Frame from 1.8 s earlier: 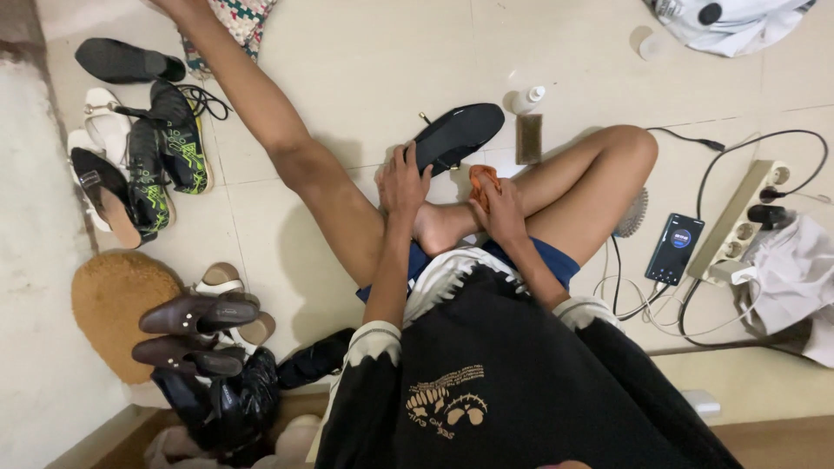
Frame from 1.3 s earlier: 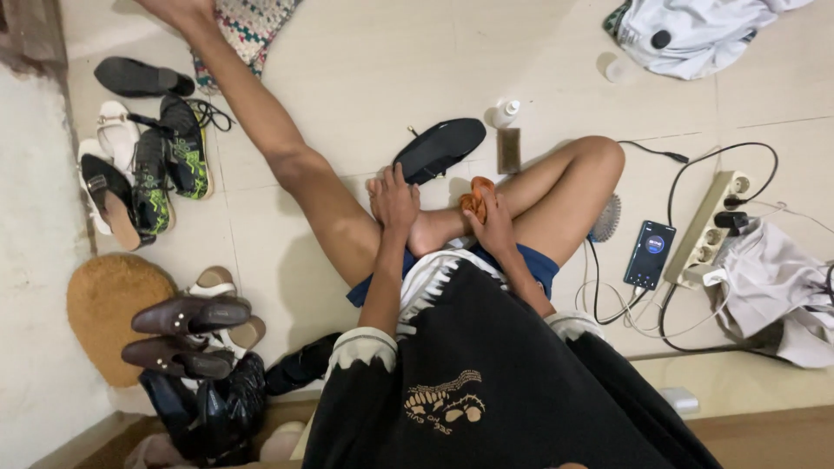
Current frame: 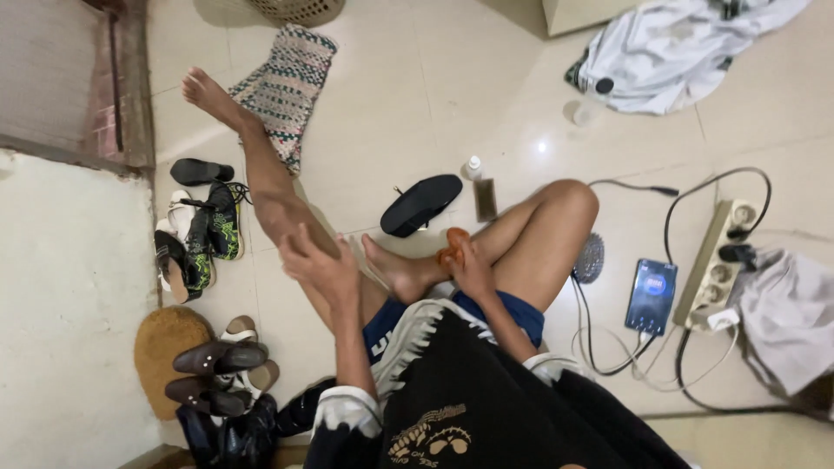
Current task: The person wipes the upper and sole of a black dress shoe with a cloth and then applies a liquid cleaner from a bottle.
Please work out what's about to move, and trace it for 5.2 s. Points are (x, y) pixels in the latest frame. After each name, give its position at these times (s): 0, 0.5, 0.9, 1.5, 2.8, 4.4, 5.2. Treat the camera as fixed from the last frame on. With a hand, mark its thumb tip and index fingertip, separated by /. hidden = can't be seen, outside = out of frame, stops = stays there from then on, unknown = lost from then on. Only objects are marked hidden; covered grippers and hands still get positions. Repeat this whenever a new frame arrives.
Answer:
orange cloth: (453, 246) (456, 248) (458, 256) (456, 248) (400, 269) (537, 340) (398, 199)
left hand: (339, 237)/(298, 225) (236, 314)/(223, 291) (232, 328)/(256, 313) (241, 274)/(273, 255) (360, 256)/(347, 251) (422, 265)/(413, 271) (410, 262)/(399, 261)
right hand: (447, 256)/(455, 236) (449, 257)/(457, 235) (452, 260)/(460, 242) (453, 253)/(465, 235) (391, 278)/(396, 252) (627, 374)/(643, 392) (382, 201)/(409, 186)

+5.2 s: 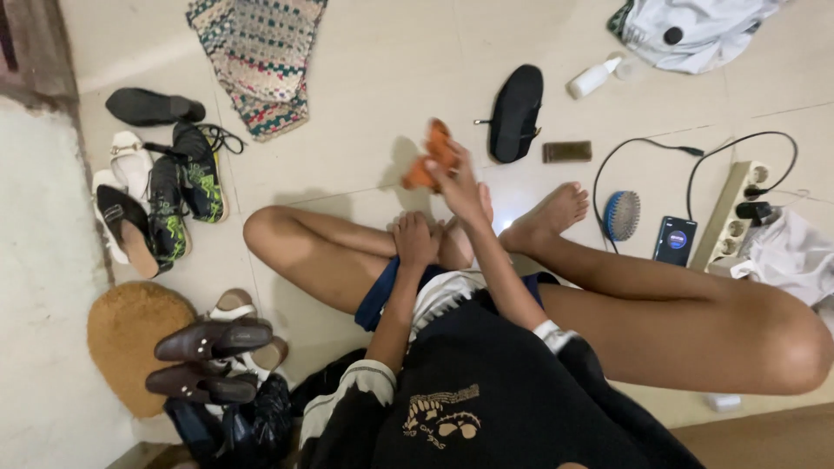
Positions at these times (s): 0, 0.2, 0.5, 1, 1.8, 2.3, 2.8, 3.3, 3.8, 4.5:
black dress shoe with gold buckle: (516, 113) (516, 113) (514, 121) (500, 133) (455, 172) stops
orange cloth: (433, 156) (344, 146) stops
small white spray bottle: (593, 78) (593, 78) (593, 78) (593, 78) (529, 113) (509, 136) (504, 138) (500, 152) (457, 207) (466, 219)
left hand: (440, 227)/(424, 226) (433, 230)/(423, 227) (440, 224)/(432, 220) (475, 195)/(451, 173) (422, 201)/(410, 175) (412, 218)/(392, 194) (395, 237)/(380, 221) (415, 237)/(400, 228) (432, 267)/(422, 232) (435, 262)/(431, 232)
right hand: (427, 158)/(450, 141) (438, 164)/(457, 139) (475, 173)/(489, 151) (528, 134)/(544, 115) (528, 130)/(542, 112) (558, 170)/(584, 140) (499, 154)/(508, 141) (511, 136)/(502, 141) (473, 217)/(451, 209) (486, 202)/(454, 209)

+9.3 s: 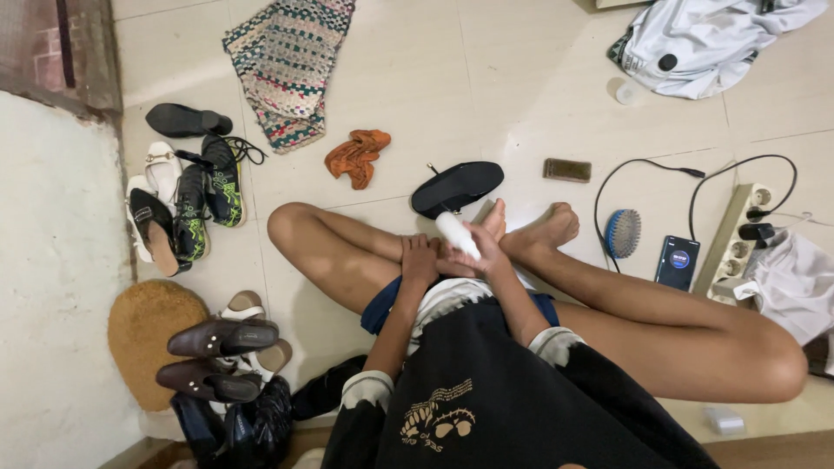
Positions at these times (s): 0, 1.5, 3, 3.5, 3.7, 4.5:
small white spray bottle: (456, 234) (495, 188) (474, 203) (475, 203) (477, 201) (462, 211)
left hand: (434, 270)/(433, 241) (435, 270)/(435, 244) (435, 271)/(435, 243) (435, 273)/(435, 244) (435, 273)/(436, 244) (473, 237)/(441, 204)
right hand: (462, 219)/(447, 228) (482, 208)/(488, 199) (464, 209)/(478, 199) (475, 197)/(478, 194) (471, 201)/(477, 195) (458, 212)/(458, 206)

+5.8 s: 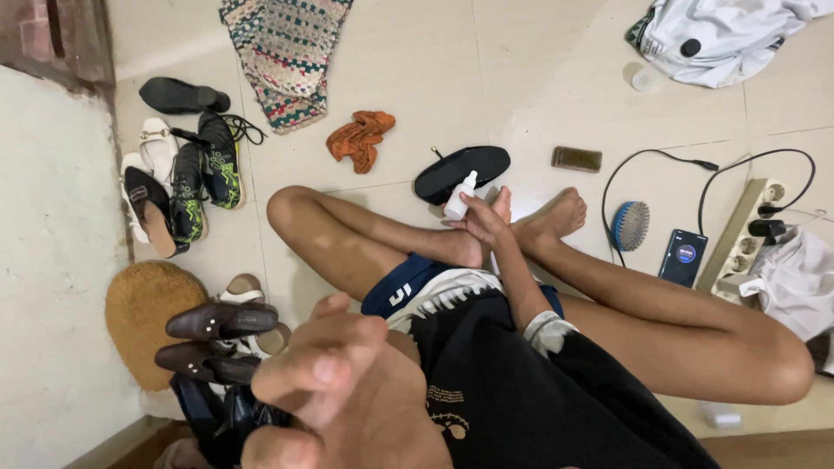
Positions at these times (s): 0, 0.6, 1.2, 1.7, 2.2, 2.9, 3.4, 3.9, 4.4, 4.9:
small white spray bottle: (460, 197) (462, 197) (487, 197) (486, 204) (480, 213) (475, 207) (472, 209) (477, 205) (476, 206) (482, 209)
left hand: outside/(319, 446) (432, 186)/(392, 161) (436, 196)/(412, 168) (437, 194)/(415, 172) (441, 197)/(425, 171) (442, 185)/(425, 166) stops
right hand: (459, 193)/(452, 193) (456, 203)/(457, 184) (495, 185)/(493, 176) (497, 192)/(475, 170) (484, 207)/(469, 181) (479, 200)/(469, 181) (480, 197)/(463, 185) (483, 190)/(466, 177) (482, 189)/(469, 175) (486, 197)/(468, 176)

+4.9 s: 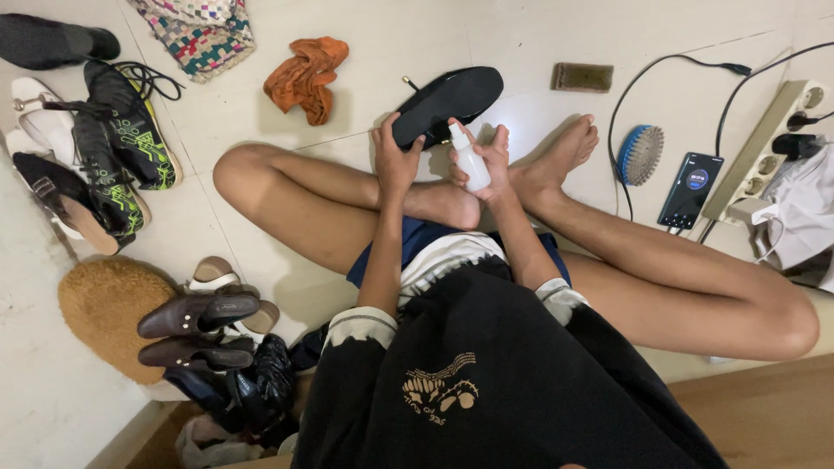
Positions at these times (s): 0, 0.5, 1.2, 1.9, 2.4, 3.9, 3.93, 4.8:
small white spray bottle: (470, 160) (462, 155) (465, 158) (461, 159) (460, 159) (485, 111) (492, 104) (635, 71)
right hand: (474, 147)/(450, 119) (462, 152)/(448, 117) (463, 162)/(450, 117) (457, 165)/(446, 118) (454, 165)/(447, 118) (484, 126)/(486, 77) (488, 119)/(500, 73) (616, 74)/(652, 54)

